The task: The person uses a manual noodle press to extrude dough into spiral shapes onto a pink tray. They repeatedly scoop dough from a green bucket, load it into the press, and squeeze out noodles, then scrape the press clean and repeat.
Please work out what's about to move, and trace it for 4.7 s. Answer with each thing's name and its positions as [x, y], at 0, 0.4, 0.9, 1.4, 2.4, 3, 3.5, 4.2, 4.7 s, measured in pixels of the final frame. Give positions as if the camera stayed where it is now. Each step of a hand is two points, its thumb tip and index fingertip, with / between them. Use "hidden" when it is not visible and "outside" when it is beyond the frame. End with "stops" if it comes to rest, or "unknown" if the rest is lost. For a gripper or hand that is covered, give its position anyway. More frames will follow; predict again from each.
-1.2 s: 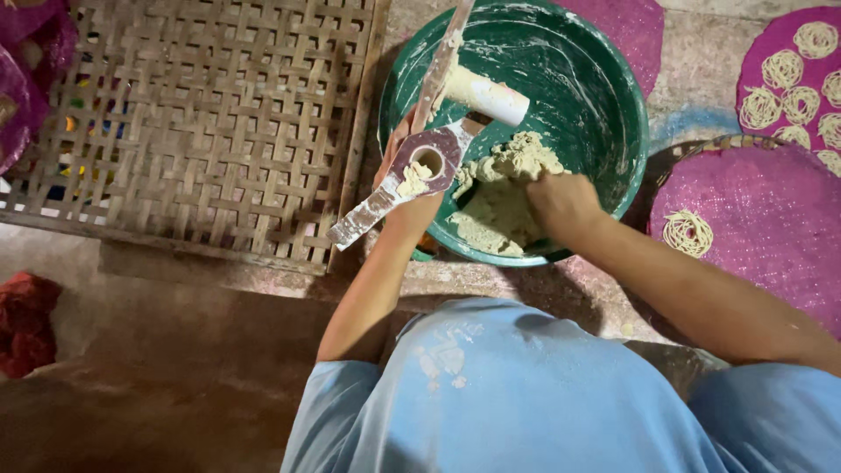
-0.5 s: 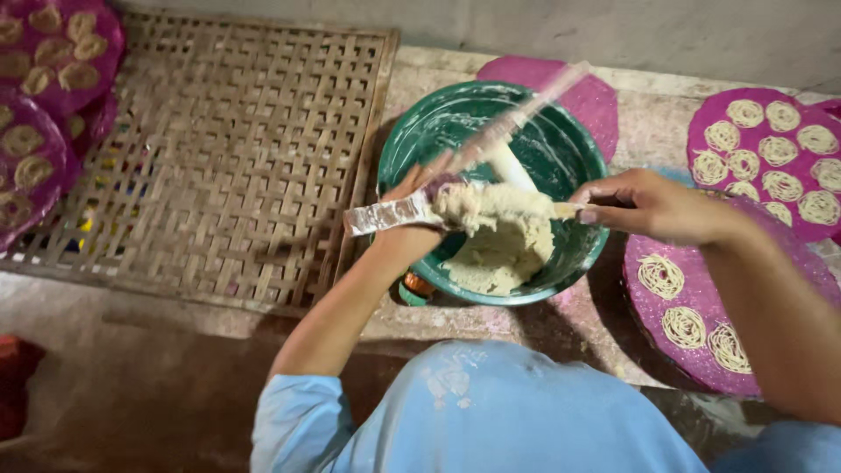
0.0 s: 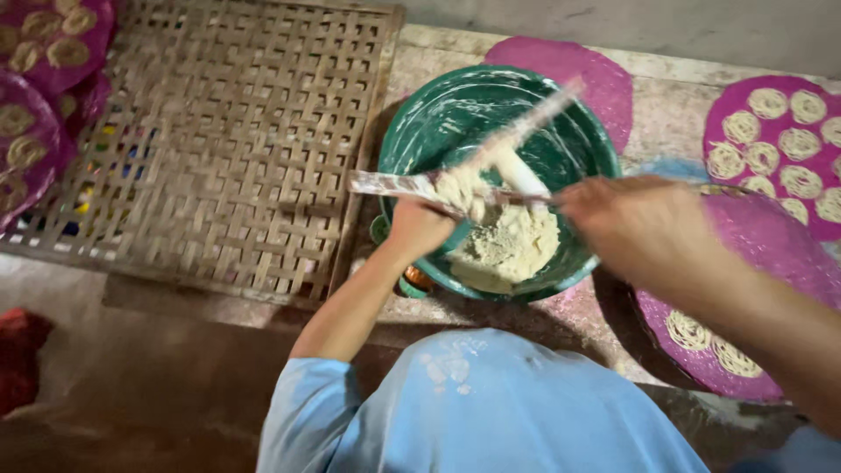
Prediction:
manual noodle press: [453, 187] [443, 151] [463, 146] [474, 205] [477, 192] [470, 158] [462, 148] [771, 377] outside
wooden spatula: [523, 200] [509, 211] [535, 208] [515, 222] [514, 210] [522, 178] [524, 231] stops
lump of pale dough: [463, 189] [470, 163] [488, 180] [492, 210] [476, 195] [472, 165] [442, 151] hidden hidden
left hand: [463, 209]/[465, 193] [461, 170]/[456, 117] [457, 173]/[463, 118] [475, 230]/[482, 208] [477, 211]/[474, 162] [476, 169]/[476, 115] [476, 189]/[476, 181] [711, 374]/[723, 334] [717, 326]/[690, 278]
right hand: [585, 211]/[585, 204] [528, 238]/[521, 205] [546, 222]/[541, 195] [556, 231]/[540, 221] [549, 224]/[531, 204] [545, 213]/[537, 179] [557, 238]/[571, 185] outside outside

